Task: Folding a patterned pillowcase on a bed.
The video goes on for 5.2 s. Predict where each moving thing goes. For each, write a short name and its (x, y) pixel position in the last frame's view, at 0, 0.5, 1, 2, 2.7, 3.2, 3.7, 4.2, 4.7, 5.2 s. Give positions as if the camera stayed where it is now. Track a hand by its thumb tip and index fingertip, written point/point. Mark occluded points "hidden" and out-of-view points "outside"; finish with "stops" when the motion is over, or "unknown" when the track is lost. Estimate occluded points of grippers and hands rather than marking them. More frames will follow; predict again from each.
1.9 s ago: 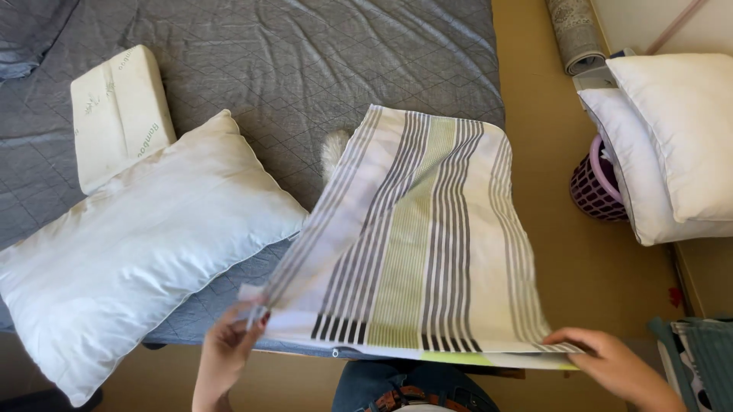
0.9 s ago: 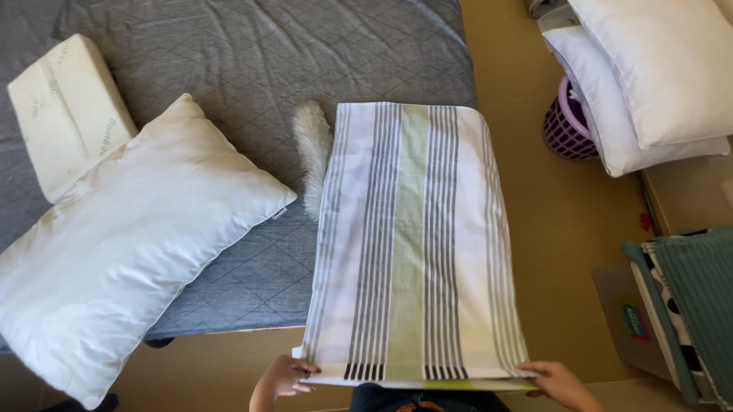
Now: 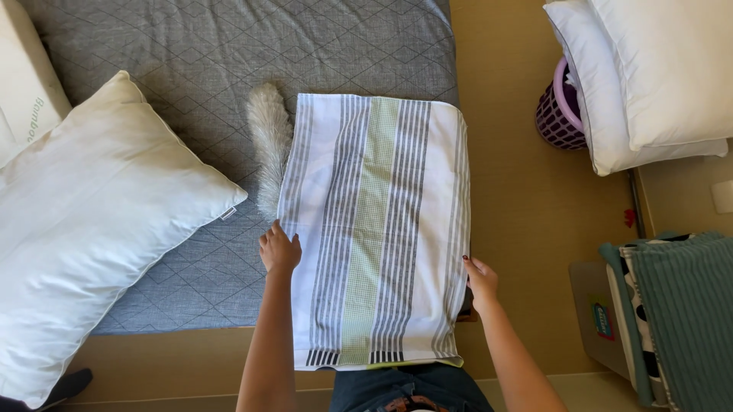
striped white, grey and green pillowcase: (370, 235) (376, 233) (373, 245) (346, 212) (364, 245) (369, 252) (372, 258) (370, 257) (374, 260) (377, 256)
left hand: (295, 238)/(273, 221) (298, 229)/(290, 233) (247, 258)/(255, 255) (167, 317)/(172, 308) (269, 337)/(274, 337) (278, 342)/(274, 352) (283, 322)/(260, 316) (319, 229)/(311, 208) (322, 224)/(319, 212) (280, 251)/(276, 247)
right hand: (466, 258)/(469, 258) (475, 255)/(469, 253) (507, 251)/(500, 245) (550, 207)/(556, 192) (498, 266)/(498, 262) (493, 301)/(500, 297) (468, 239)/(470, 229) (396, 204)/(389, 179) (415, 215)/(422, 204) (468, 218)/(476, 212)

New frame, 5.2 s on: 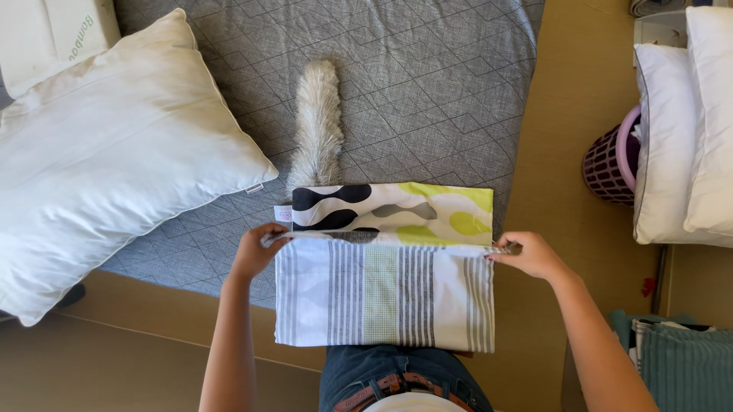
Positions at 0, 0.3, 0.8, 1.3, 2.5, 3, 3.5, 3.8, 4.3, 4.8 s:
striped white, grey and green pillowcase: (385, 269) (385, 272) (381, 265) (378, 263) (369, 264) (365, 248) (359, 248) (370, 242) (374, 233) (386, 222)
left hand: (287, 240)/(283, 233) (267, 307)/(264, 297) (294, 253)/(305, 267) (286, 252)/(290, 259) (251, 204)/(252, 204) (270, 205)/(253, 199) (312, 304)/(305, 322) (288, 295)/(296, 300) (281, 291)/(269, 293) (288, 290)/(291, 291)
right hand: (491, 258)/(500, 253) (507, 308)/(505, 302) (466, 263)/(457, 267) (468, 253)/(463, 249) (503, 225)/(499, 219) (458, 197)/(472, 179) (377, 185)/(385, 160) (429, 218)/(462, 198) (475, 289)/(473, 291) (479, 289)/(476, 289)

